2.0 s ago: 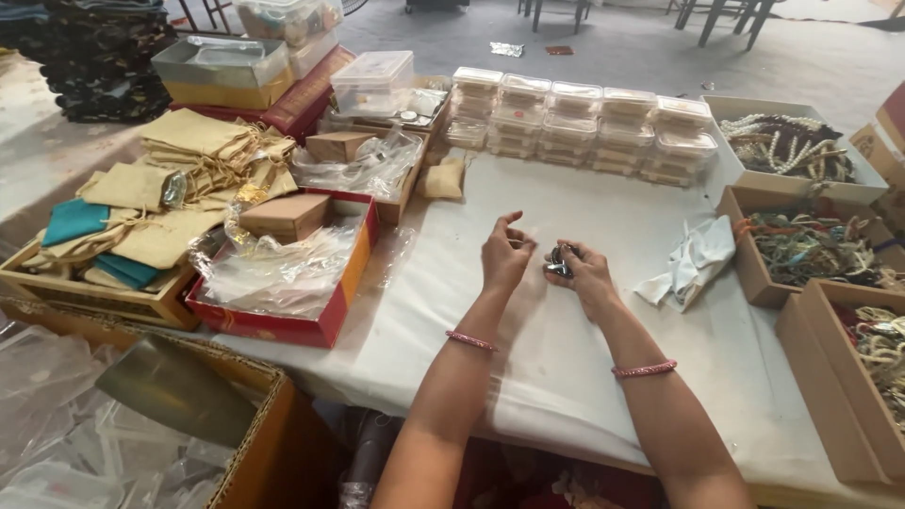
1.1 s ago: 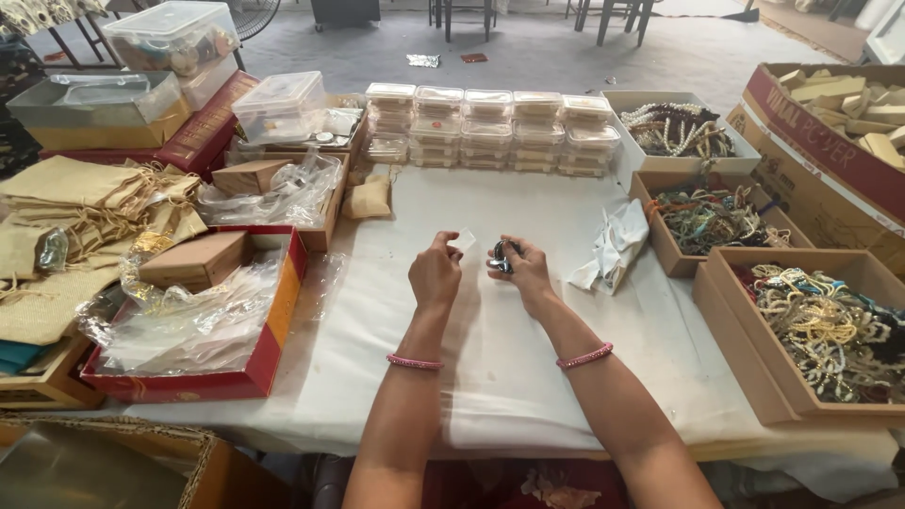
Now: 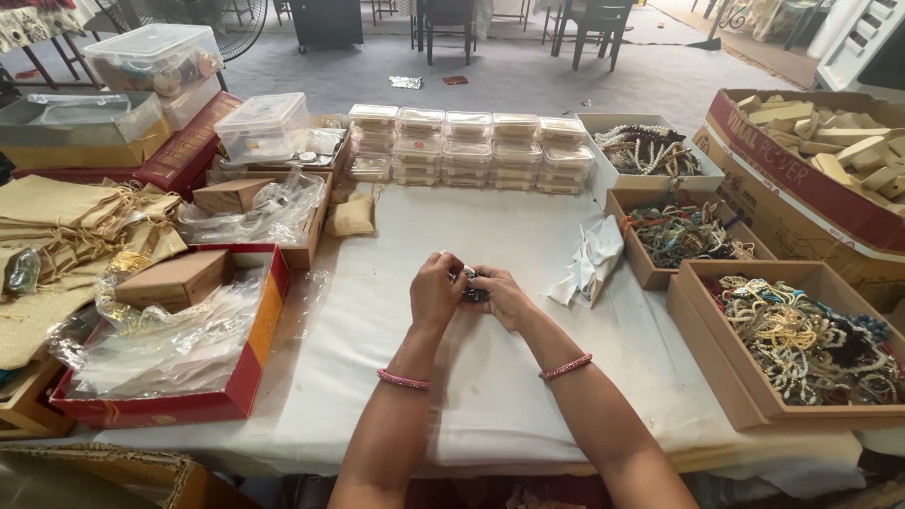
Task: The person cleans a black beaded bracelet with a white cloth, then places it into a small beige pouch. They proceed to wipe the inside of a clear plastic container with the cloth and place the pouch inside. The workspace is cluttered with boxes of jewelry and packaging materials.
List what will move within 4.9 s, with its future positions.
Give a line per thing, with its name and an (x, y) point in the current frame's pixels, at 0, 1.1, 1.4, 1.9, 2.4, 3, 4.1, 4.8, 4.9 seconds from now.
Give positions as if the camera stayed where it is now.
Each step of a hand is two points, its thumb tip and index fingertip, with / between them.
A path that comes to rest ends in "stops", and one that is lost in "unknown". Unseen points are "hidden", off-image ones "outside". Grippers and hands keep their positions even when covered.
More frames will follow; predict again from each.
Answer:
black beaded bracelet: (475, 290) (480, 296) (478, 294) (488, 290) (489, 268) (491, 268) (493, 269) (481, 285) (479, 281)
small clear plastic bag: (465, 276) (475, 293) (474, 294) (478, 289) (470, 276) (476, 279) stops
left hand: (464, 270)/(459, 267) (493, 339)/(487, 261) (492, 341)/(486, 253) (490, 325)/(479, 258) (483, 303)/(464, 264) (500, 306)/(470, 268) (490, 295)/(473, 259) (501, 300)/(473, 257) (500, 300)/(474, 260)
right hand: (469, 275)/(460, 274) (476, 290)/(466, 286) (472, 287)/(463, 285) (475, 278)/(469, 279) (486, 259)/(480, 253) (477, 265)/(486, 257) (477, 267)/(487, 260) (480, 270)/(479, 274) (479, 272)/(479, 275)

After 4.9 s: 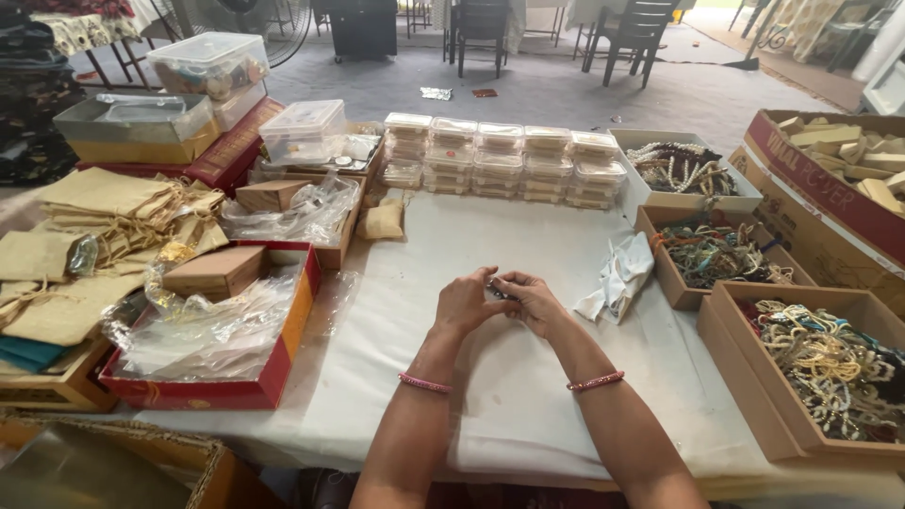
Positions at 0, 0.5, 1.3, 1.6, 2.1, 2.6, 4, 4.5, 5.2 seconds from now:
black beaded bracelet: (498, 288) (514, 289) (516, 275) (505, 273) (497, 280) (488, 285) (495, 281) (505, 275) (514, 280)
small clear plastic bag: (493, 290) (500, 289) (491, 289) (490, 285) (488, 286) (484, 289) (493, 282) (502, 274) (511, 279)
left hand: (518, 308)/(494, 267) (501, 310)/(501, 259) (495, 299)/(492, 271) (498, 298)/(487, 271) (497, 298)/(486, 269) (506, 308)/(477, 284) (513, 302)/(493, 236) (499, 279)/(493, 278) (505, 281)/(499, 279)
right hand: (499, 279)/(498, 283) (502, 277)/(501, 280) (497, 271)/(501, 261) (500, 271)/(497, 257) (496, 285)/(488, 272) (487, 289)/(482, 278) (496, 283)/(492, 278) (505, 274)/(506, 266) (511, 280)/(512, 270)

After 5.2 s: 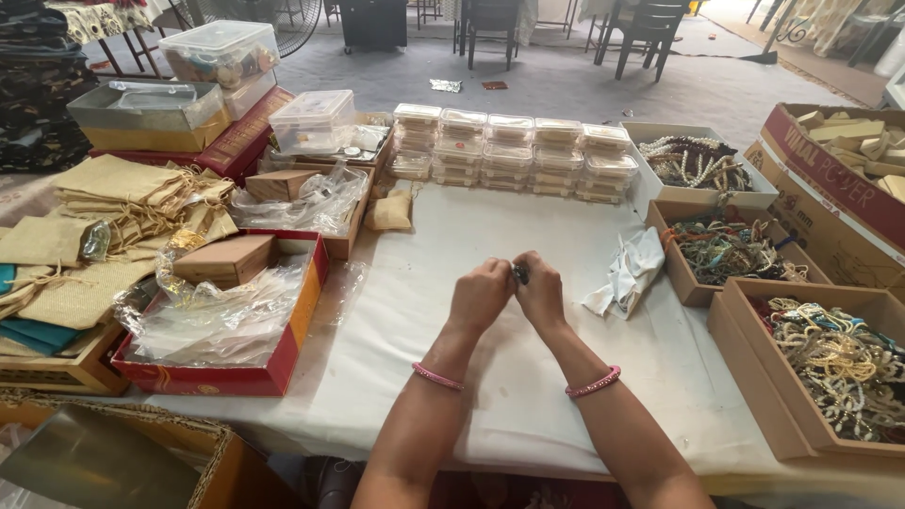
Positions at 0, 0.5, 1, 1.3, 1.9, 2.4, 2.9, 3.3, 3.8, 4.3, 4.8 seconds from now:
black beaded bracelet: (519, 273) (502, 273) (510, 275) (515, 280) (499, 282) (501, 274) (497, 275) stops
small clear plastic bag: (516, 271) (500, 268) (510, 271) (516, 270) (503, 277) (506, 272) (503, 257) (494, 276) stops
left hand: (510, 274)/(503, 271) (496, 267)/(489, 266) (507, 275)/(499, 272) (514, 289)/(513, 256) (495, 262)/(497, 245) (512, 283)/(502, 265) (487, 259)/(486, 256) (470, 255)/(469, 252) (481, 252)/(477, 241) (348, 214)/(336, 197) (101, 199)/(86, 196)
right hand: (516, 273)/(517, 263) (507, 270)/(501, 265) (511, 272)/(520, 269) (520, 265)/(523, 265) (510, 272)/(506, 268) (516, 265)/(519, 264) (535, 264)/(526, 262) (482, 289)/(496, 241) (483, 304)/(489, 259) (489, 286)/(512, 245) (488, 296)/(500, 266)

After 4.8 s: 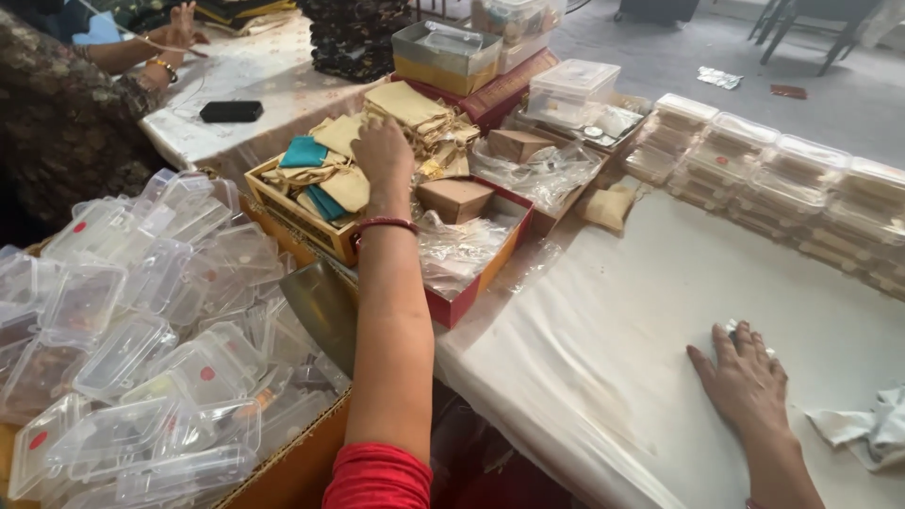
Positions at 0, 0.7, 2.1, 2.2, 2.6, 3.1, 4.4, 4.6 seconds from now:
black beaded bracelet: (731, 343) (731, 343) (731, 343) (766, 341) (789, 353) (793, 337) hidden hidden
small clear plastic bag: (735, 332) (735, 332) (735, 332) (765, 338) (788, 353) (796, 338) (788, 326) (789, 328)
small beige drawstring pouch: (339, 134) (380, 155) (714, 316) (725, 320) (699, 301) (704, 300) (726, 315) (724, 316)
left hand: (398, 132)/(389, 127) (415, 157)/(397, 149) (694, 311)/(698, 262) (714, 309)/(720, 279) (712, 323)/(703, 319) (716, 320)/(706, 317) (727, 302)/(723, 301) (723, 309)/(731, 304)
right hand: (690, 350)/(720, 324) (695, 353)/(718, 330) (707, 347)/(740, 318) (742, 331)/(774, 315) (746, 341)/(771, 345) (742, 328)/(768, 319) (740, 332)/(745, 327) (739, 337)/(744, 326)

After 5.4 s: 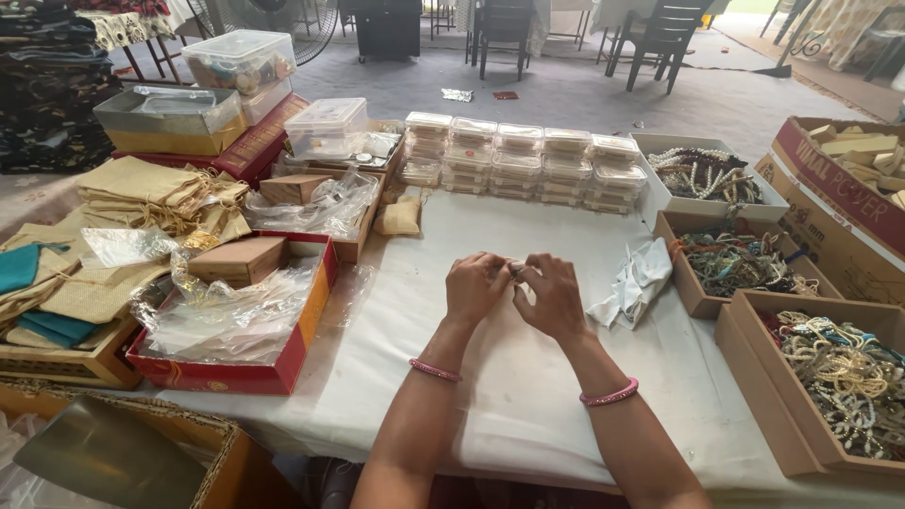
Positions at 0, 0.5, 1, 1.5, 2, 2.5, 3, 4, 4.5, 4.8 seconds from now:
small beige drawstring pouch: (509, 280) (507, 285) (511, 281) (513, 286) (512, 287) (527, 296) stops
white cloth: (633, 283) (633, 283) (633, 283) (633, 283) (633, 283) (633, 283) (520, 262) (618, 258) (630, 279) (630, 279)
left hand: (507, 265)/(506, 263) (500, 258)/(500, 259) (505, 259)/(505, 264) (501, 249)/(498, 237) (507, 270)/(505, 269) (511, 286)/(499, 259) (514, 303)/(506, 284) (517, 314)/(487, 284) (511, 324)/(493, 310) (504, 302)/(498, 307)
right hand: (519, 287)/(517, 271) (522, 285)/(522, 279) (529, 281)/(529, 277) (525, 265)/(527, 261) (507, 295)/(522, 264) (549, 280)/(568, 264) (546, 280)/(525, 266) (606, 275)/(615, 268) (537, 275)/(537, 273) (534, 284)/(529, 271)

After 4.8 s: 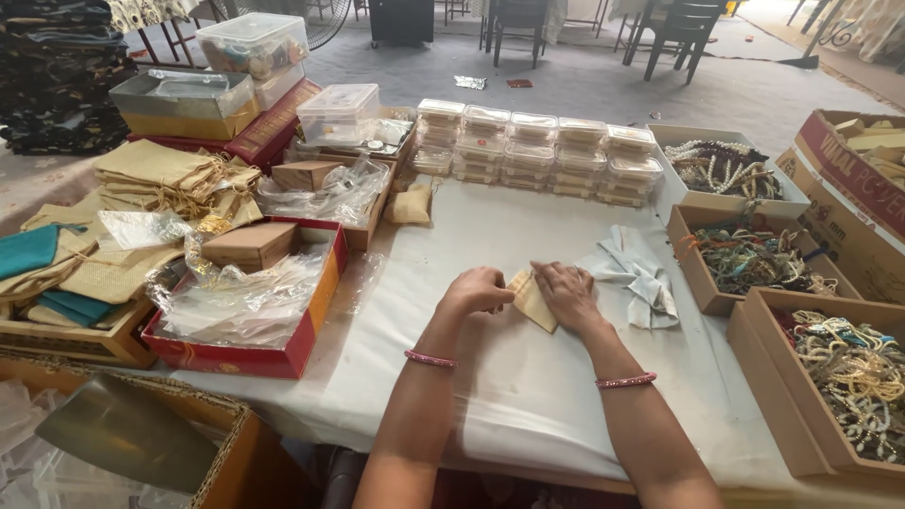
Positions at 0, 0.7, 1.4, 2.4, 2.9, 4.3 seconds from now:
left hand: (508, 298)/(501, 303) (520, 299)/(501, 266) (522, 286)/(521, 276) (523, 282)/(523, 270) (510, 288)/(512, 277) (514, 288)/(520, 276)
right hand: (538, 281)/(533, 268) (546, 281)/(545, 278) (532, 277)/(533, 267) (532, 281)/(534, 274) (529, 291)/(529, 285) (522, 297)/(523, 258)

